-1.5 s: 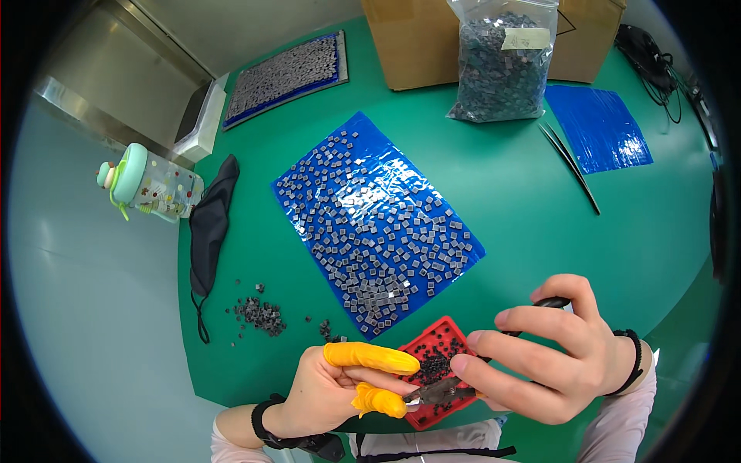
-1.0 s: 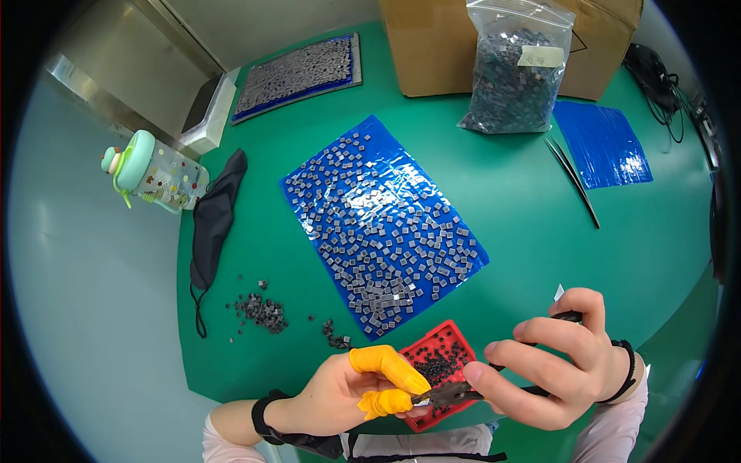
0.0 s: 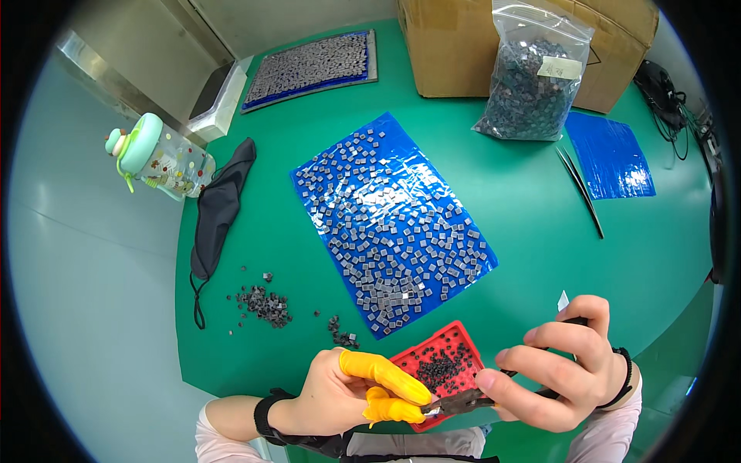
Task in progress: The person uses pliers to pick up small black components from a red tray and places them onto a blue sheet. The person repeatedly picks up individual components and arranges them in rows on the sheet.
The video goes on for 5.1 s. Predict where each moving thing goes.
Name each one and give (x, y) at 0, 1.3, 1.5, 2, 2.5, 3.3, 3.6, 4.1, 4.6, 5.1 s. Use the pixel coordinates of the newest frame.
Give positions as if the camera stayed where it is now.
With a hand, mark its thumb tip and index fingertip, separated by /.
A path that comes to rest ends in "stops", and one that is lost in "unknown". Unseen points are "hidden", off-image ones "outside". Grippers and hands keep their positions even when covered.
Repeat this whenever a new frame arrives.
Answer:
black-handled pliers: (469, 400) (454, 396) (453, 396) (451, 393) (451, 380) stops
left hand: (418, 417)/(413, 393) (401, 362)/(400, 302) (396, 363)/(390, 293) (368, 382)/(377, 304) (369, 343)/(369, 288) (391, 322)/(416, 277) (397, 327)/(421, 282) (392, 318)/(416, 274) (379, 321)/(414, 291) (385, 327)/(409, 296)
right hand: (504, 379)/(482, 380) (485, 383)/(468, 376) (484, 384)/(468, 375) (482, 386)/(473, 373) (488, 383)/(485, 363) (485, 383)/(477, 370) (489, 384)/(482, 370) unknown

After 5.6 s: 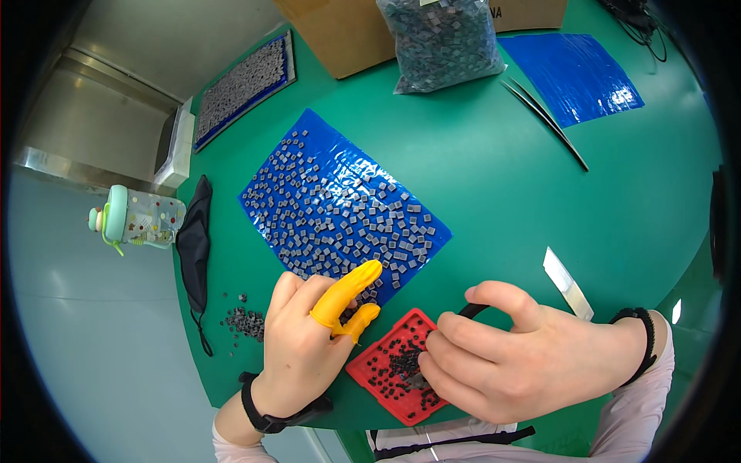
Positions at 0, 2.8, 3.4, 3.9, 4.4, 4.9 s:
left hand: (357, 318)/(360, 280) (350, 334)/(360, 304) (349, 334)/(361, 304) (339, 331)/(346, 300) (337, 331)/(348, 295) (331, 326)/(342, 291)
right hand: (461, 372)/(445, 359) (469, 370)/(460, 357) (474, 369)/(463, 355) (470, 370)/(463, 355) (459, 370)/(451, 356) unknown

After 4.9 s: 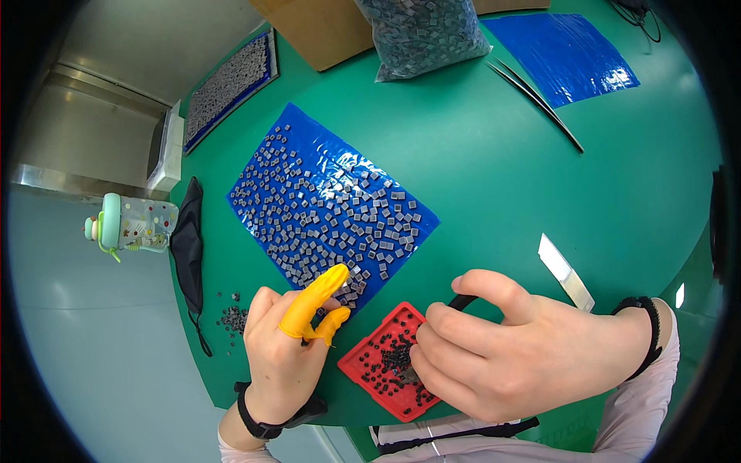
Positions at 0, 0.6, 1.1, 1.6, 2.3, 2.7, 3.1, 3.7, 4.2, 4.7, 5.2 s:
left hand: (323, 322)/(331, 285) (331, 319)/(330, 281) (337, 318)/(335, 281) (329, 312)/(328, 281) (322, 335)/(342, 304) (322, 338)/(343, 305) (326, 337)/(342, 305) (311, 336)/(313, 304) (308, 331)/(309, 302) (308, 334)/(311, 305) (305, 330)/(307, 299)

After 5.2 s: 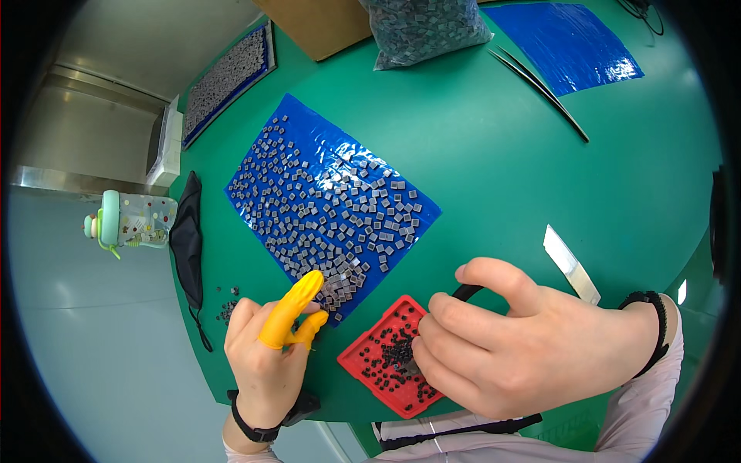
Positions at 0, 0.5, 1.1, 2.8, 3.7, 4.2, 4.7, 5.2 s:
left hand: (304, 324)/(306, 293) (305, 320)/(303, 292) (300, 317)/(302, 284) (322, 330)/(320, 296) (310, 338)/(323, 302) (318, 334)/(318, 308) (324, 334)/(328, 304) (328, 338)/(334, 308)

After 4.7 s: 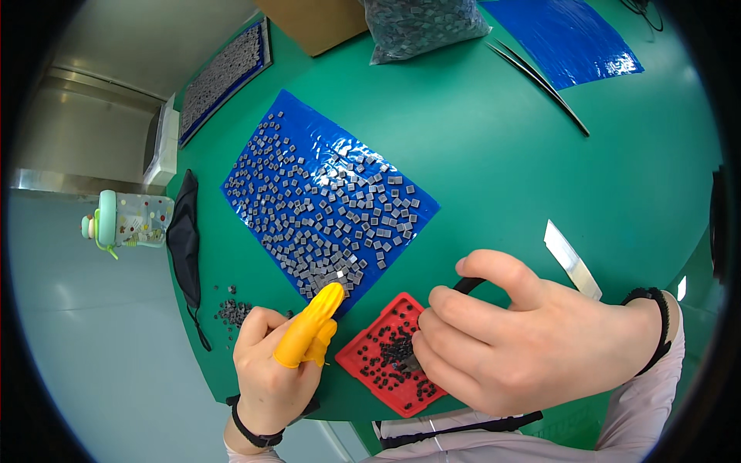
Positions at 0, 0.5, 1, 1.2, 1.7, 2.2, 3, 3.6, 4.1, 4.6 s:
black-handled pliers: (413, 361) (415, 361) (416, 361) (419, 366) (422, 368) (426, 365) (414, 367) (420, 380) (429, 389) (433, 402)
small square component: hidden hidden hidden hidden hidden hidden (374, 367) (385, 389) (398, 397) (409, 407)
left hand: (322, 333)/(325, 303) (326, 337)/(331, 306) (293, 331)/(290, 298) (273, 335)/(272, 307) (293, 339)/(286, 322) (308, 334)/(303, 317) (366, 379)/(373, 348) (364, 396)/(369, 370) (371, 402)/(395, 367) (384, 399)/(408, 381)

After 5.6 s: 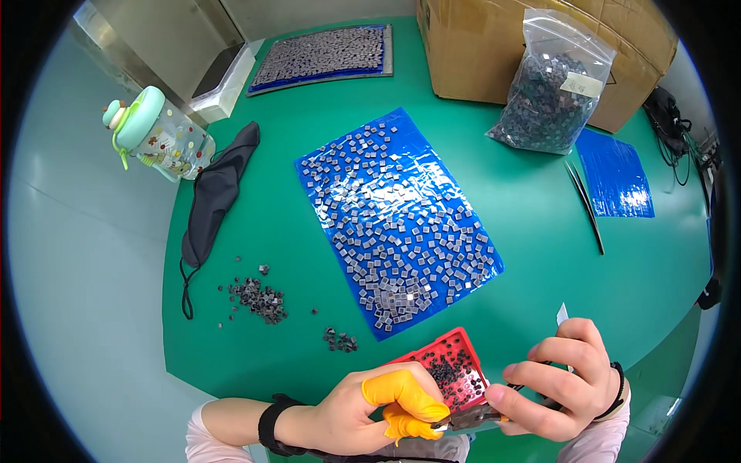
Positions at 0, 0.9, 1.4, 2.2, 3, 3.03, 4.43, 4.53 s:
left hand: (426, 425)/(433, 413) (424, 427)/(434, 407) (423, 428)/(426, 420) (422, 423)/(429, 411) (417, 434)/(417, 401) (418, 432)/(418, 402) (423, 417)/(437, 398) (425, 420)/(434, 399)
right hand: (491, 416)/(490, 396) (496, 404)/(486, 390) (490, 419)/(482, 399) (492, 411)/(485, 392) (497, 401)/(488, 386) stops

